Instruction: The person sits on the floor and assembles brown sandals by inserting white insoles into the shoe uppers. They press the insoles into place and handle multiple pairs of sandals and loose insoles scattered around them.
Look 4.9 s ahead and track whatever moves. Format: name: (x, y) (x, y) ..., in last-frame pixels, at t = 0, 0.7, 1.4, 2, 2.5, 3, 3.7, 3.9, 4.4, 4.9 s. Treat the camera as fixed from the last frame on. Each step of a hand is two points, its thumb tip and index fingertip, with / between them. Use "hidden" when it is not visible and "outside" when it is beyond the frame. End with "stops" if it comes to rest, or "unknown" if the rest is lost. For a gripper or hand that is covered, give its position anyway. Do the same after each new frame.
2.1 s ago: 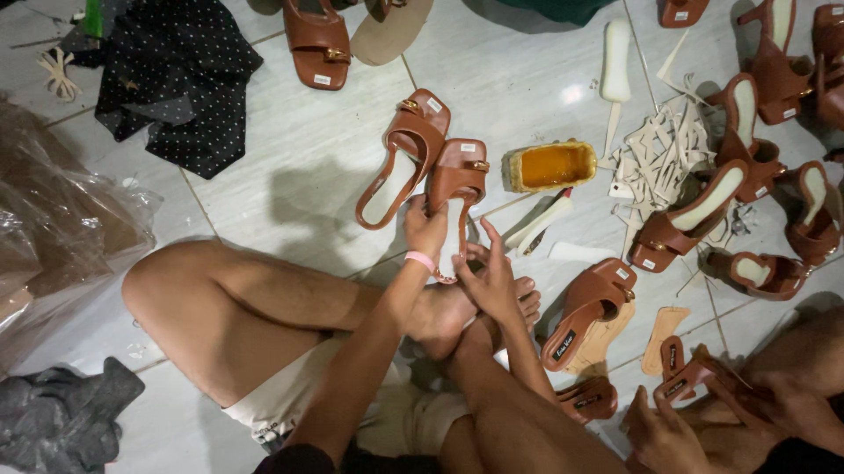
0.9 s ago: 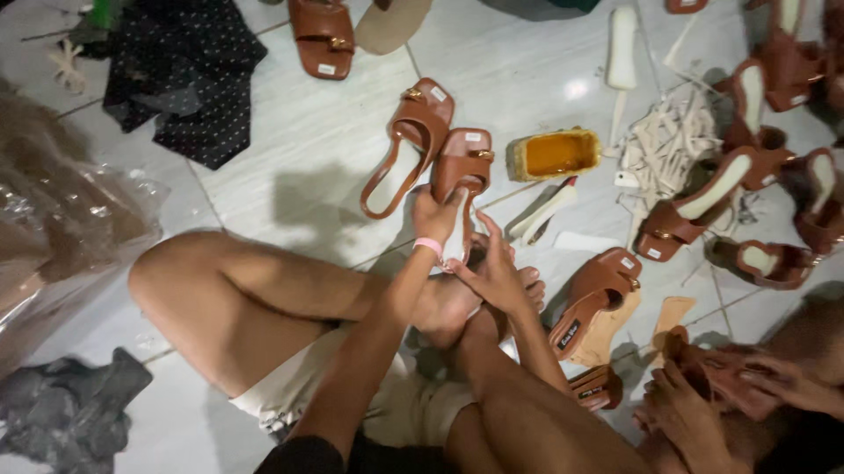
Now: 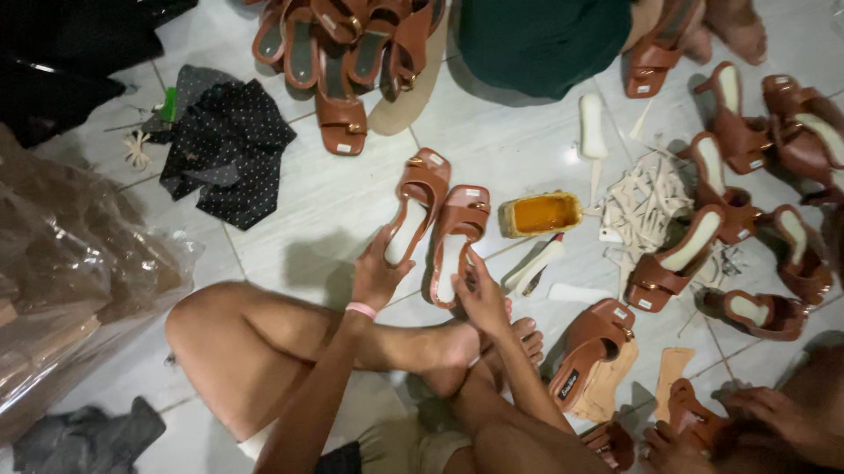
brown sandal with white insole: (458, 244) (488, 186) (442, 185) (449, 183) stops
brown sandal with white insole: (415, 207) (436, 193) (398, 187) (407, 181) stops
brown sandal with dark grey footbed: (339, 105) (339, 105) (339, 105) (333, 103) (352, 239) (372, 233) (361, 234) (407, 234) (461, 287) (460, 302)
left hand: (413, 261)/(390, 224) (459, 262)/(429, 218) (426, 232)/(412, 205) (347, 135)/(333, 108) (365, 258)/(346, 241) (363, 254)/(325, 236) (381, 281)/(375, 262) (383, 271)/(406, 252) (426, 300)/(452, 296) (430, 318)/(453, 316)
right hand: (452, 275)/(472, 242) (469, 240)/(489, 201) (460, 245)/(460, 238) (490, 304)/(497, 285) (573, 253)/(571, 231) (559, 220)/(556, 206) (640, 230)/(618, 230) (731, 262)/(713, 231) (508, 307)/(471, 295) (482, 302)/(456, 293)

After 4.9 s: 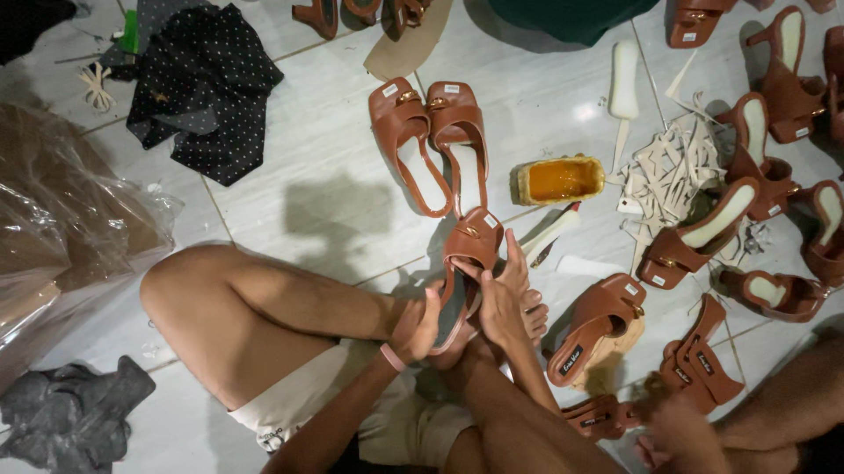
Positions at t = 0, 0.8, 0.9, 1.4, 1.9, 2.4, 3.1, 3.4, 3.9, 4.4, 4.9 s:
brown sandal with dark grey footbed: (464, 273) (464, 273) (464, 271) (471, 260) (466, 255) (465, 246) (467, 238) (472, 233) (479, 233) (475, 230) (469, 228)
left hand: (431, 287)/(454, 285) (435, 291)/(448, 279) (433, 290)/(449, 279) (434, 287)/(455, 269) (432, 284)/(449, 266) (430, 280)/(449, 257) (427, 278)/(452, 251) (433, 281)/(454, 247) stops
right hand: (487, 274)/(458, 261) (476, 288)/(456, 275) (477, 291)/(456, 282) (475, 272)/(458, 250) (478, 285)/(457, 271) (474, 283)/(454, 264) (489, 291)/(463, 268) (480, 279)/(460, 253) (479, 253)/(465, 228) (481, 260)/(462, 237) (493, 281)/(461, 258)

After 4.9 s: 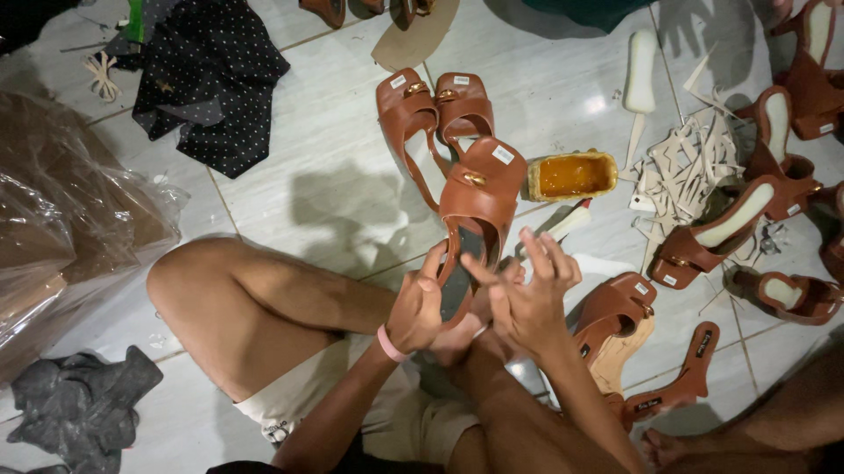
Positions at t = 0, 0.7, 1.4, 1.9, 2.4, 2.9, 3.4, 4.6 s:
brown sandal with dark grey footbed: (476, 224) (479, 220) (476, 213) (476, 210) (478, 211) (482, 210) (490, 214) (508, 225)
left hand: (430, 275)/(459, 237) (428, 278)/(458, 232) (483, 305)/(455, 229) (463, 291)/(456, 223) (446, 284)/(458, 221) (472, 293)/(460, 222) (404, 267)/(470, 217) (412, 273)/(487, 224)
right hand: (500, 278)/(468, 254) (499, 263)/(478, 234) (492, 290)/(462, 262) (490, 297)/(460, 271) (482, 305)/(453, 287) (480, 308)/(456, 285) (480, 318)/(455, 297) (518, 303)/(494, 282)

